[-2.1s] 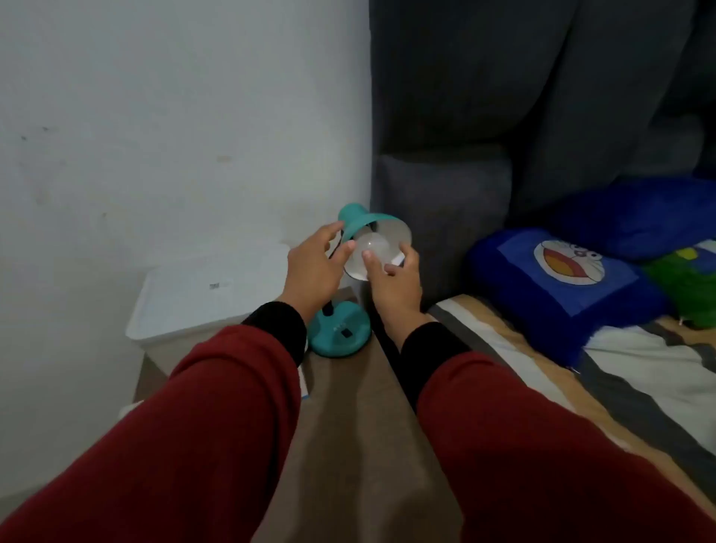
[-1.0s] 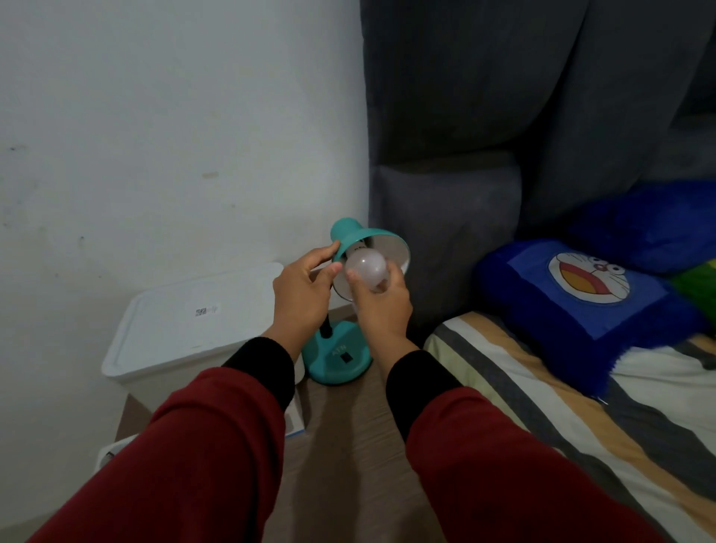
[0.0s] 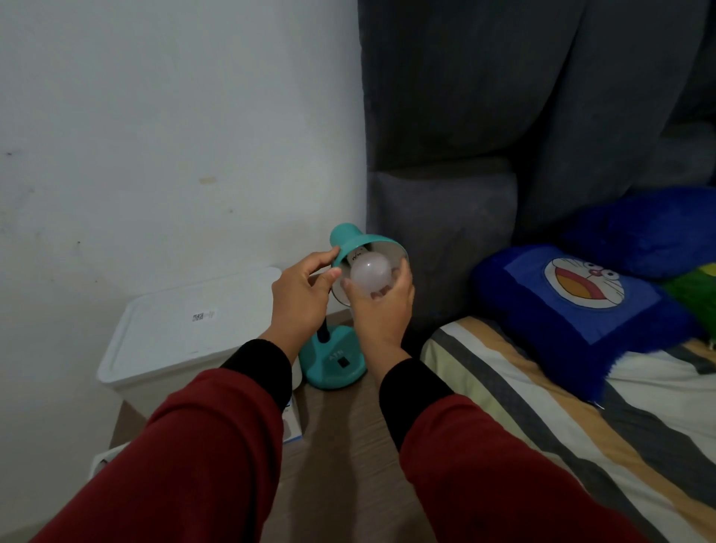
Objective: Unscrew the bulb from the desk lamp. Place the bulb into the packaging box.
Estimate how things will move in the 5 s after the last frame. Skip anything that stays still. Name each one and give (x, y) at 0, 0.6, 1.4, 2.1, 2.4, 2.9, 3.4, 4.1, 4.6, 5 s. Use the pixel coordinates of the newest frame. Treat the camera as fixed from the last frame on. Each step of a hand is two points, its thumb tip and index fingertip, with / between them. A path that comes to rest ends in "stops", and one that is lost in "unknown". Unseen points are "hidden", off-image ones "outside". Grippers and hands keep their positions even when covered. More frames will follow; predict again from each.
white light bulb: (369, 270) (368, 274) (366, 273) (373, 274) (369, 276) (375, 274) (370, 275) (381, 283) (385, 330) (343, 407)
blue and white bulb packaging box: (291, 421) (291, 421) (291, 421) (291, 421) (291, 421) (291, 421) (291, 421) (291, 421) (291, 421) (274, 416)
left hand: (335, 265)/(337, 245) (336, 266)/(337, 246) (334, 266)/(336, 244) (336, 267)/(337, 247) (337, 267)/(338, 247) (336, 266)/(337, 246) (336, 267)/(338, 247) (337, 268)/(336, 245) (304, 321)/(294, 306) (285, 396)/(274, 374)
right hand: (344, 279)/(393, 256) (341, 271)/(388, 256) (343, 276)/(380, 256) (349, 269)/(387, 262) (351, 266)/(389, 257) (349, 276)/(388, 253) (350, 286)/(379, 258) (348, 281)/(377, 269) (366, 337)/(375, 293) (346, 407)/(341, 364)

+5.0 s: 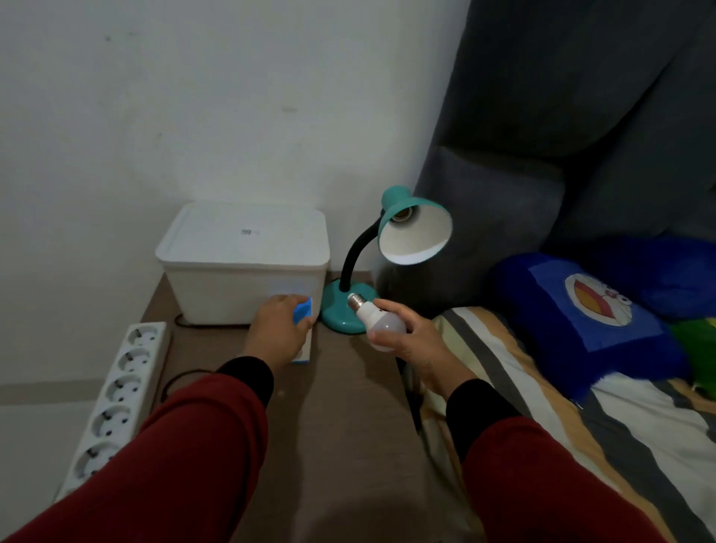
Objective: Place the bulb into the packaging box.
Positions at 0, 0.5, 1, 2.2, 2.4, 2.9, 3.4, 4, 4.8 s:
white light bulb: (379, 324) (344, 351) (340, 352) hidden hidden (346, 341) stops
white light bulb: hidden hidden hidden hidden (288, 312) (288, 312) (288, 311) (294, 304) (345, 301)
left hand: (312, 317)/(304, 298) (308, 331)/(298, 309) (303, 328)/(283, 296) (286, 323)/(268, 292) (290, 321)/(264, 278) (300, 327)/(273, 255) (301, 330)/(271, 254) (300, 329)/(269, 251) (285, 327)/(279, 288)
right hand: (367, 337)/(370, 302) (333, 361)/(339, 329) (326, 350)/(342, 320) (315, 322)/(321, 292) (309, 310)/(317, 277) (305, 310)/(307, 291) (288, 322)/(294, 295) (289, 312)/(299, 269) (346, 287)/(352, 274)

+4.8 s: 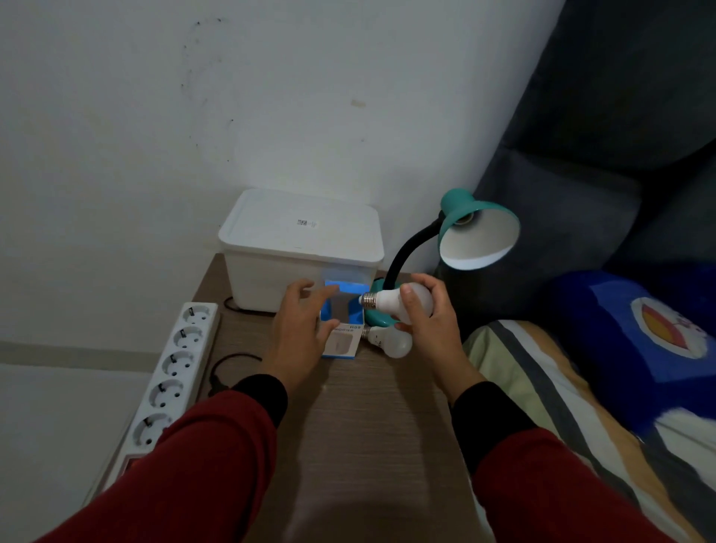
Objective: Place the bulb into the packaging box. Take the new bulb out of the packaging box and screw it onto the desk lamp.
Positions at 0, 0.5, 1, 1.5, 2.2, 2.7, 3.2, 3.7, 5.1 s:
white light bulb: (404, 301) (403, 297) (414, 296) (409, 301) (474, 277) (484, 242) (479, 234) (485, 230) (478, 235)
blue and white bulb packaging box: (342, 321) (344, 323) (347, 324) (344, 322) (364, 331) stops
left hand: (336, 321)/(334, 281) (330, 306)/(317, 307) (341, 314)/(345, 298) (336, 311)/(340, 300) (383, 258)/(380, 243) (462, 213)/(479, 192) (460, 213)/(475, 200) stops
right hand: (404, 287)/(409, 274) (412, 282)/(412, 273) (425, 279)/(424, 273) (418, 284)/(417, 278) (463, 284)/(487, 260) (461, 236)/(495, 238) (461, 226)/(476, 234) (464, 218)/(484, 233) (465, 230)/(486, 242)

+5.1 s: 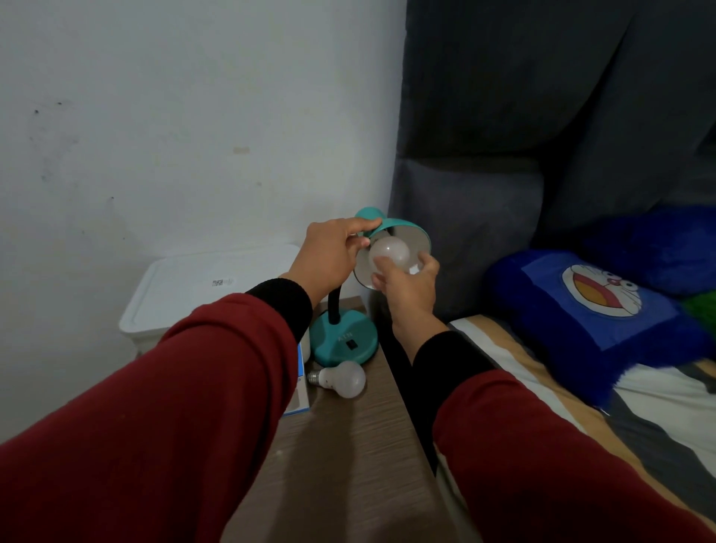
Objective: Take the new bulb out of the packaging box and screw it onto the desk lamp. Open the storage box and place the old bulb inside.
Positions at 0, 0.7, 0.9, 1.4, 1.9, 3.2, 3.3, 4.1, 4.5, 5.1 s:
left hand: (361, 238)/(374, 221) (361, 238)/(375, 221) (361, 238)/(374, 221) (361, 238)/(374, 220) (362, 238)/(376, 221) (363, 239)/(377, 221) (364, 239)/(377, 221) (288, 280)/(272, 268) (145, 298)/(128, 295) (192, 311)/(159, 281)
right hand: (376, 252)/(405, 255) (380, 249)/(399, 259) (390, 240)/(389, 263) (390, 242)/(400, 257) (378, 248)/(405, 250) (381, 250)/(402, 247) (382, 250)/(405, 248) (371, 310)/(397, 287) (306, 304)/(332, 284) (264, 291)/(296, 260)

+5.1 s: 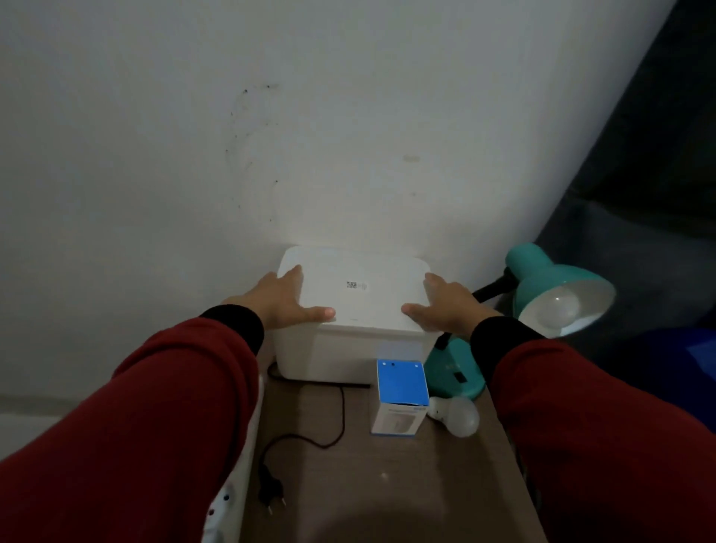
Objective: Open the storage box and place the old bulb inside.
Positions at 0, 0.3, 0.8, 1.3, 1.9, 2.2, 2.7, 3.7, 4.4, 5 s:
white light bulb: (455, 414) (455, 414) (455, 414) (455, 414) (455, 414) (455, 414) (455, 414) (454, 408) (469, 290) (377, 290)
white storage box lid: (355, 288) (354, 288) (354, 274) (367, 297) (373, 506) outside (362, 536) stops
left hand: (338, 312)/(299, 270) (330, 329)/(299, 278) (331, 303)/(292, 258) (338, 359)/(298, 313) outside outside outside (328, 428)/(299, 415) (340, 293)/(321, 270) (330, 295)/(315, 282)
right hand: (400, 305)/(428, 278) (396, 301)/(425, 290) (403, 281)/(428, 279) (429, 321)/(462, 300) outside/(491, 509) outside outside (443, 427)/(460, 384) (449, 306)/(472, 268) (373, 308)/(380, 280)

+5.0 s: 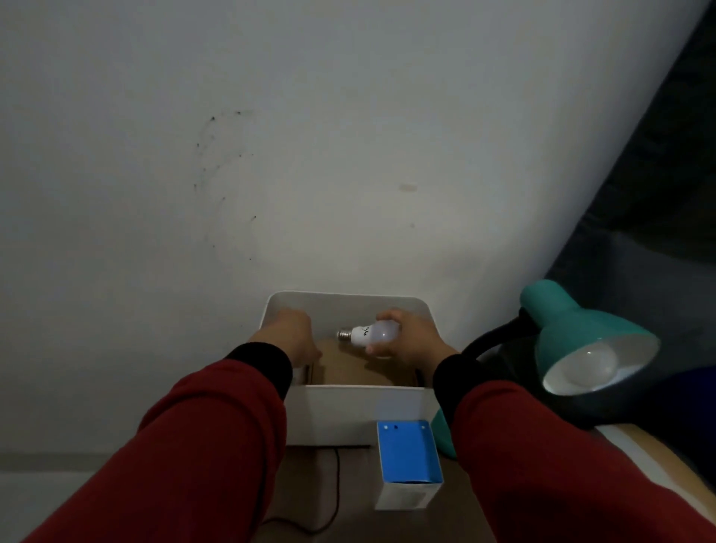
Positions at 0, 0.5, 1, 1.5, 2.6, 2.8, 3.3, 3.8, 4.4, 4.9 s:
white storage box lid: outside outside outside outside outside outside (372, 441) (354, 332) (350, 335) (350, 341)
left hand: (322, 343)/(305, 325) (320, 355)/(306, 334) (313, 354)/(297, 333) outside/(265, 511) outside outside outside/(248, 489) (323, 380)/(270, 332) (315, 360)/(274, 328) (294, 363)/(251, 363)
right hand: (371, 356)/(378, 321) (373, 355)/(387, 318) (418, 350)/(429, 328) outside/(502, 522) outside outside (437, 531)/(483, 452) (393, 373)/(434, 345) (392, 356)/(427, 351) (429, 373)/(443, 368)

